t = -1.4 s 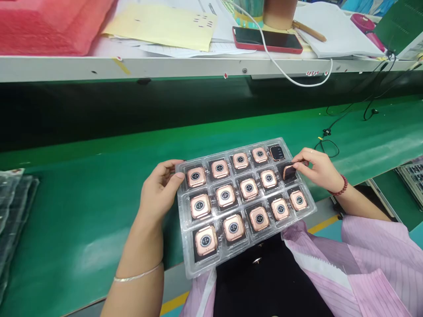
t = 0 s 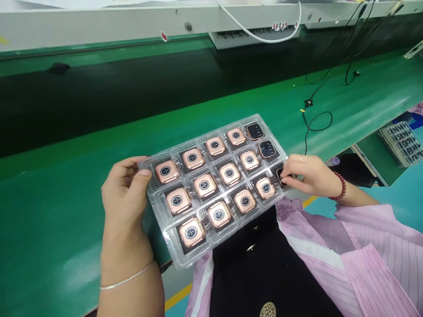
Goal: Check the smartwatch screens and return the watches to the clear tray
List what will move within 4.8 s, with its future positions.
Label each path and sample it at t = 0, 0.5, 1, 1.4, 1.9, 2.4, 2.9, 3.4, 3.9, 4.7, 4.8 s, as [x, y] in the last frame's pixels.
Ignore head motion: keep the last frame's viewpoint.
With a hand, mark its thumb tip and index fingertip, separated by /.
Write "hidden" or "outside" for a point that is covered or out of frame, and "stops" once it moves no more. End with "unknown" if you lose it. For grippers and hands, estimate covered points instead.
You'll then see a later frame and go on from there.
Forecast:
clear plastic tray: [221, 185] [211, 185] [205, 188] [221, 183] [231, 184] [234, 183] [236, 183] [236, 184] [235, 182] [224, 180] [222, 180]
black charging cable: [286, 175] [270, 182] [272, 185] [259, 158] [258, 150] [256, 150] [246, 128] [243, 128] [262, 183] [225, 131] [222, 130]
right hand: [282, 177]/[283, 182] [269, 180]/[272, 186] [266, 193]/[271, 189] [260, 163]/[261, 167] [256, 152]/[263, 160] [252, 149]/[257, 154] [245, 128]/[247, 136] [237, 128]/[250, 134] [267, 185]/[264, 190] [213, 131]/[235, 137] [211, 132]/[235, 136]

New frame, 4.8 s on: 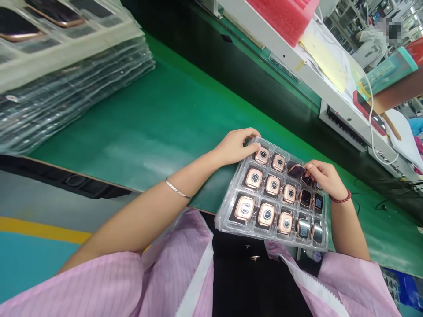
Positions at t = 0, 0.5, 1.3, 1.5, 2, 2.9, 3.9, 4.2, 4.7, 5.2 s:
clear plastic tray: [276, 193] [277, 193] [271, 202] [270, 202] [290, 208] [285, 204] stops
black charging cable: [307, 168] [298, 196] [293, 190] [300, 194] [290, 226] [297, 213] [289, 164] [297, 167] [294, 183] [300, 186]
rose gold smartwatch: [290, 193] [290, 193] [285, 200] stops
left hand: [258, 146]/[260, 141] [258, 145]/[259, 141] [252, 148]/[249, 142] [251, 147]/[249, 142] [283, 168]/[286, 167] [269, 163]/[273, 167] [275, 158]/[277, 160] [273, 159]/[272, 162] [270, 189]/[289, 183] [273, 186]/[278, 187]
right hand: [304, 165]/[305, 176] [300, 195]/[301, 200] [294, 191]/[298, 201] [298, 200]/[298, 208] [292, 228]/[292, 240] [301, 214]/[296, 222] [291, 166]/[286, 167] [301, 171]/[297, 173] [294, 187]/[294, 197] [303, 189]/[299, 194]

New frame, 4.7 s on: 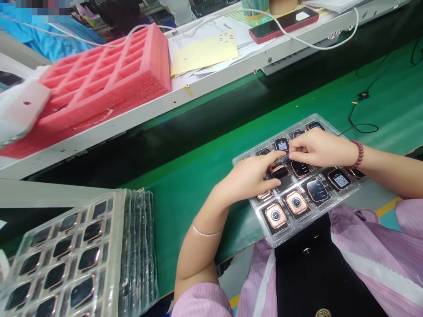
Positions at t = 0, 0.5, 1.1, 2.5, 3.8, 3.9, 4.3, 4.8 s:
black charging cable: [289, 154] [296, 149] [314, 199] [253, 151] [258, 158] [259, 159] [277, 210] [262, 158]
rose gold smartwatch: [280, 167] [283, 175] [279, 179] stops
rose gold smartwatch: [261, 189] [261, 189] [261, 189] [261, 189] [252, 170] [252, 171] [261, 191] [261, 196]
rose gold smartwatch: [276, 216] [276, 216] [276, 216] [276, 216] [276, 216] [276, 216] [276, 216] [257, 173]
left hand: [276, 179]/[286, 158] [277, 174]/[284, 169] [285, 197]/[298, 169] [247, 169]/[246, 146] [252, 173]/[251, 148] [251, 172]/[253, 150] [254, 180]/[256, 182] [256, 177]/[260, 151]
right hand: [292, 156]/[301, 162] [300, 150]/[303, 155] [317, 198]/[330, 203] [253, 152]/[261, 158] [259, 159]/[270, 163] [260, 158]/[270, 163] [284, 203]/[293, 204] [262, 158]/[274, 163]

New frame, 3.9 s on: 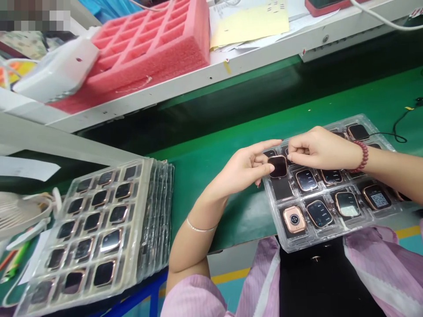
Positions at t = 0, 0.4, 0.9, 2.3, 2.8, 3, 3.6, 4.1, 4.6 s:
clear plastic tray: [332, 182] [332, 182] [332, 182] [334, 197] [304, 188] [294, 135] [287, 122] stops
black charging cable: [288, 155] [299, 214] [294, 155] [392, 157] [363, 122] [353, 109] [364, 104] [370, 132] [354, 129]
rose gold smartwatch: [358, 132] [358, 132] [358, 132] [358, 132] [327, 129] [321, 89] [310, 96] stops
rose gold smartwatch: [381, 156] [381, 156] [381, 156] [381, 156] [346, 153] [333, 108] [315, 110] stops
rose gold smartwatch: hidden hidden hidden [399, 203] [374, 189] [349, 135] [324, 127] stops
rose gold smartwatch: [376, 196] [376, 196] [376, 196] [376, 196] [347, 200] [326, 143] [306, 131] stops
rose gold smartwatch: [360, 167] [360, 167] [360, 167] [360, 167] [325, 164] [315, 115] [299, 115] stops
rose gold smartwatch: [340, 142] [340, 142] [340, 142] [340, 142] [311, 140] [307, 95] [297, 101] stops
rose gold smartwatch: [318, 146] [318, 146] [318, 146] [318, 146] [285, 149] [283, 103] [279, 108] stops
rose gold smartwatch: [331, 175] [331, 175] [331, 175] [331, 175] [299, 180] [293, 125] [286, 119] stops
rose gold smartwatch: [347, 204] [347, 204] [347, 204] [347, 204] [315, 211] [301, 151] [290, 137] stops
rose gold smartwatch: [298, 156] [298, 156] [298, 156] [298, 156] [264, 162] [261, 111] stops
rose gold smartwatch: [306, 180] [306, 180] [306, 180] [306, 180] [273, 190] [269, 134] [267, 128] stops
rose gold smartwatch: [319, 213] [319, 213] [319, 213] [319, 213] [287, 224] [276, 161] [272, 143] stops
rose gold smartwatch: hidden [274, 162] [274, 162] [274, 162] [250, 165] [246, 115] [250, 118] stops
rose gold smartwatch: [278, 166] [283, 190] [285, 196] [285, 196] [249, 203] [249, 141] [253, 134] stops
rose gold smartwatch: [293, 219] [293, 219] [286, 171] [283, 243] [264, 238] [254, 169] [258, 147] stops
rose gold smartwatch: hidden hidden hidden hidden hidden [369, 170] [369, 170] [356, 143] [350, 140]
left hand: [279, 168]/[283, 145] [277, 177]/[278, 179] [290, 177]/[292, 148] [261, 206]/[248, 183] [253, 191]/[233, 171] [242, 137]/[221, 124] [246, 133]/[236, 126] [242, 134]/[237, 131] [241, 127]/[239, 122]
right hand: [289, 155]/[299, 162] [308, 209]/[319, 212] [295, 155]/[307, 164] [396, 183]/[376, 167] unknown

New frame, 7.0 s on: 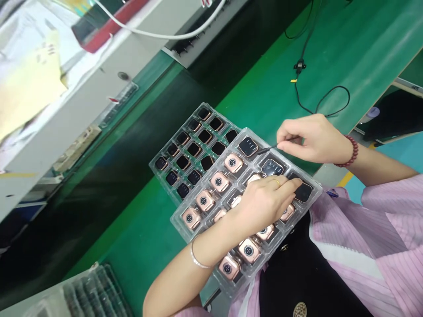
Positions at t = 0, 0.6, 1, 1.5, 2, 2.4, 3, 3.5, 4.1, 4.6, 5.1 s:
black charging cable: [266, 150] [234, 156] [238, 148] [252, 157] [252, 158] [256, 154] [273, 177] [273, 175] [251, 138] [239, 152] [239, 153]
rose gold smartwatch: [233, 163] [233, 164] [236, 159] [237, 165] [235, 167] [233, 168] [230, 172] [230, 172] [230, 172] [230, 168] [233, 167]
rose gold smartwatch: [256, 186] [256, 186] [256, 186] [256, 186] [247, 174] [255, 180] hidden hidden [256, 186] stops
rose gold smartwatch: [287, 211] [287, 211] [287, 211] [287, 211] [287, 211] [287, 211] [268, 183] [269, 179] [281, 209] stops
left hand: [293, 192]/[299, 183] [221, 158]/[216, 139] [230, 165]/[228, 149] [232, 163]/[233, 161] [246, 176]/[245, 157] [251, 179]/[251, 172] [269, 211]/[270, 176] [258, 190]/[260, 172] [233, 167]/[227, 162] [233, 172]/[231, 164] [232, 170]/[234, 161]
right hand: [279, 142]/[280, 148] [240, 153]/[245, 157] [239, 144]/[244, 146] [249, 154]/[256, 155] [252, 157]/[259, 158] [256, 147]/[263, 151] [271, 173]/[277, 177] [270, 172]/[280, 177] [252, 137]/[256, 142] [240, 153]/[250, 156] [240, 153]/[243, 155]

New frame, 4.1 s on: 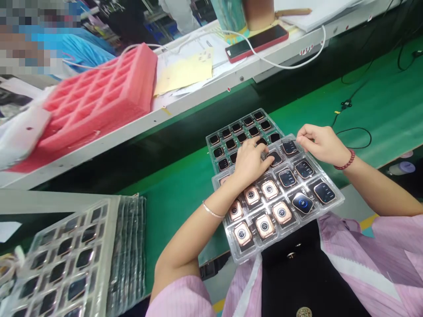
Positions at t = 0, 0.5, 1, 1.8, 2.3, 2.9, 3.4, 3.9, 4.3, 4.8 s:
black charging cable: [297, 140] [282, 148] [281, 150] [283, 145] [269, 161] [263, 154] [275, 183] [272, 161] [273, 164] [276, 169]
rose gold smartwatch: [270, 189] [270, 189] [270, 189] [270, 189] [270, 189] [270, 189] [270, 189] [266, 170] [264, 168] [267, 180]
left hand: [272, 159]/[268, 154] [271, 162]/[273, 155] [272, 160]/[275, 154] [270, 156]/[279, 153] [255, 169]/[263, 163] [250, 161]/[255, 153] [250, 165]/[253, 162] [260, 174]/[265, 161] [260, 173]/[266, 165] [260, 174]/[265, 165]
right hand: [299, 140]/[299, 144] [283, 149]/[289, 154] [282, 149]/[283, 153] [284, 140]/[287, 144] [270, 164]/[277, 166] [263, 155]/[271, 158] [280, 180]/[288, 182] [271, 157]/[278, 163] [274, 164]/[283, 169] [274, 169]/[279, 171]

